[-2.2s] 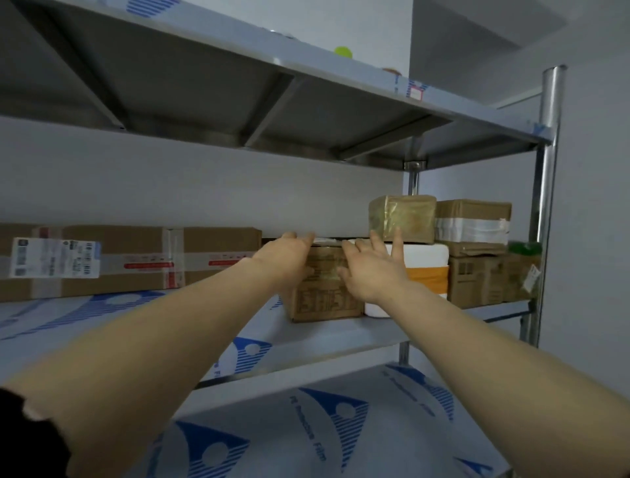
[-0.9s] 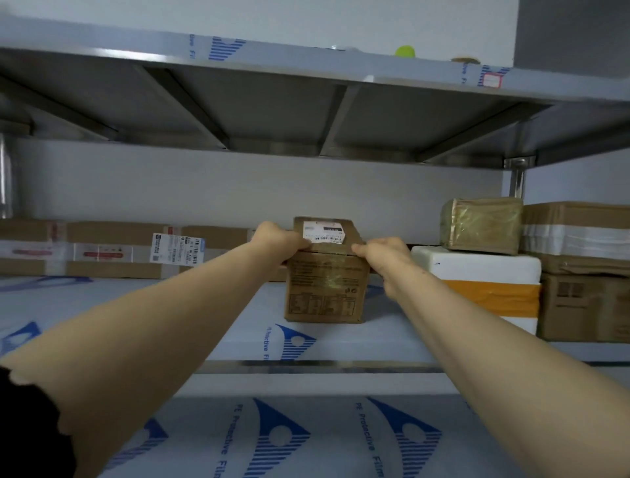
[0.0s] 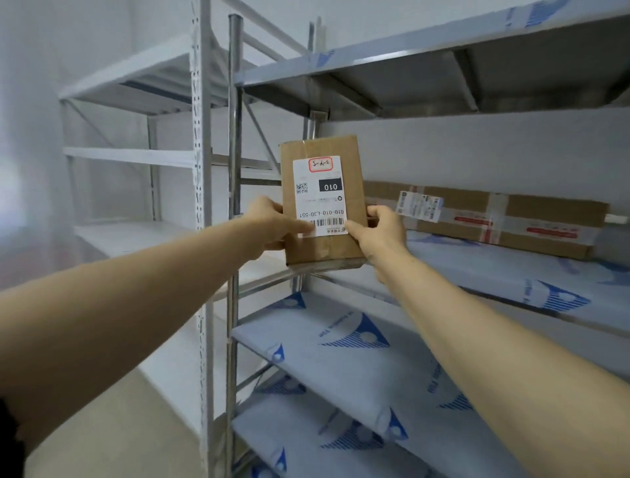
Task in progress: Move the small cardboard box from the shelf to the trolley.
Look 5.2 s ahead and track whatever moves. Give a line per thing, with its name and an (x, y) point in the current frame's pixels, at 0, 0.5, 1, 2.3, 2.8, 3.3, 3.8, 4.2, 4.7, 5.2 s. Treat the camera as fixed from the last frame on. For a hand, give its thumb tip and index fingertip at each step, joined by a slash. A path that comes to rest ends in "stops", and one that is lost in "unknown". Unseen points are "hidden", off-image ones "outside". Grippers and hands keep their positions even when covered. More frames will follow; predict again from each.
small cardboard box with 010 label: (324, 203) (101, 271) (34, 342) outside outside outside outside outside outside outside
left hand: (314, 229)/(303, 220) (79, 298)/(71, 288) (16, 355)/outside outside outside outside outside outside outside outside
right hand: (346, 220)/(356, 210) (112, 286)/(127, 276) (49, 343)/(55, 337) outside outside outside outside outside outside outside

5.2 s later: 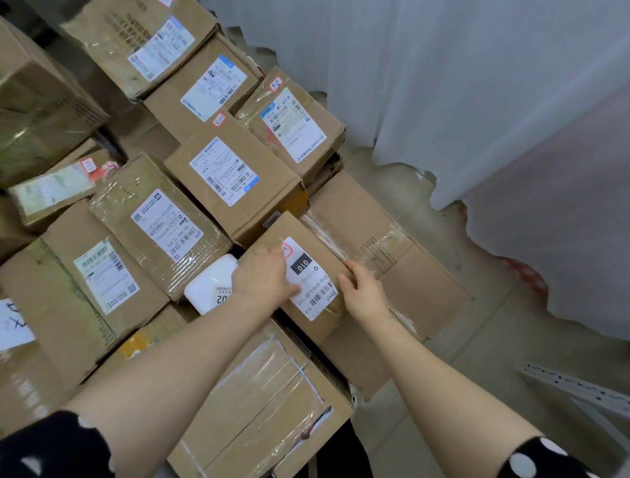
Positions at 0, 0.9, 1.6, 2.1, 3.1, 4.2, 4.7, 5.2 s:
small cardboard box with 010 label: (301, 276) (302, 279) (296, 288) stops
left hand: (299, 282)/(278, 258) (313, 341)/(322, 285) outside unknown
right hand: (342, 273)/(343, 258) (393, 360)/(395, 350) outside unknown

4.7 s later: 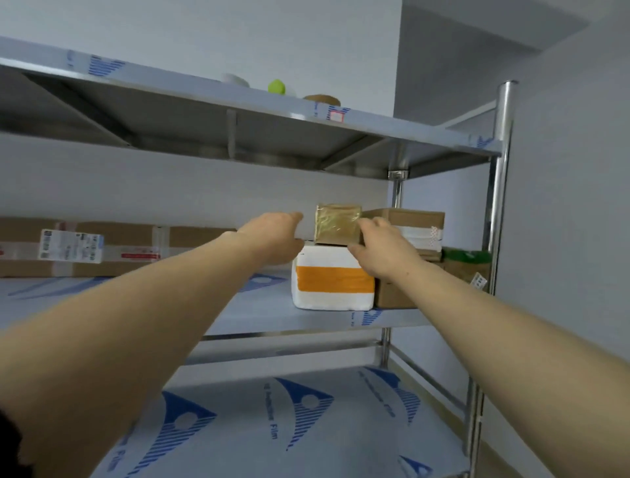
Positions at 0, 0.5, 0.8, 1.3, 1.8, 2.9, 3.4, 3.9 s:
small taped box with yellow label: (338, 225) (337, 225) (333, 223) (233, 242) outside hidden hidden hidden
left hand: (303, 236)/(302, 206) (325, 191)/(314, 205) (323, 192)/(311, 204) (216, 249)/(212, 244) outside unknown
right hand: (348, 243)/(358, 221) (349, 196)/(353, 196) (346, 201)/(344, 206) (255, 239)/(245, 233) outside unknown

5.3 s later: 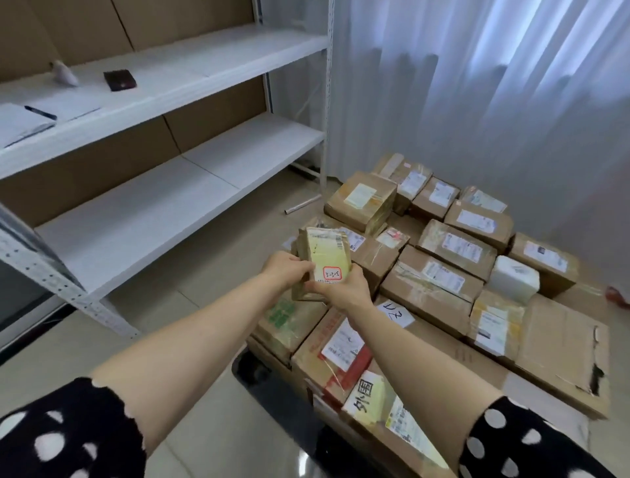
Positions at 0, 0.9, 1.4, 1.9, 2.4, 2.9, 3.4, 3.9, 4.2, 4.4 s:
small taped box with yellow label: (324, 260) (288, 178) (307, 152) (340, 136) (407, 158) (414, 188) (413, 205) (413, 193) (412, 178) hidden
left hand: (314, 266)/(313, 275) (273, 166)/(274, 173) (311, 133)/(311, 134) (345, 134)/(350, 136) (394, 149)/(394, 148) (407, 174)/(413, 179) (408, 184)/(413, 190) (410, 178)/(415, 185) (421, 170)/(426, 178) (420, 180)/(431, 187)
right hand: (298, 284)/(334, 270) (266, 182)/(306, 194) (290, 165)/(326, 161) (328, 154)/(368, 152) (400, 156)/(414, 191) (412, 188)/(416, 214) (412, 206)/(420, 233) (411, 204)/(415, 215) (421, 190)/(429, 205) (406, 196)/(429, 216)

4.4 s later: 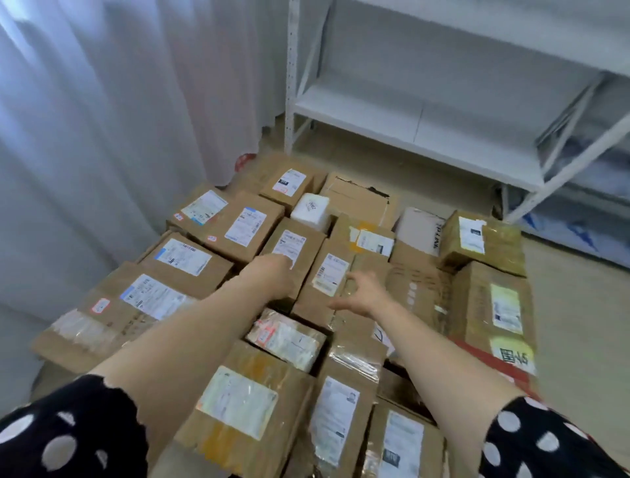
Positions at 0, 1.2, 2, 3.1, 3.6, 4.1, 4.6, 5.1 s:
left hand: (286, 279)/(285, 266) outside outside outside outside outside outside outside
right hand: (326, 305)/(348, 275) outside outside outside outside outside outside outside

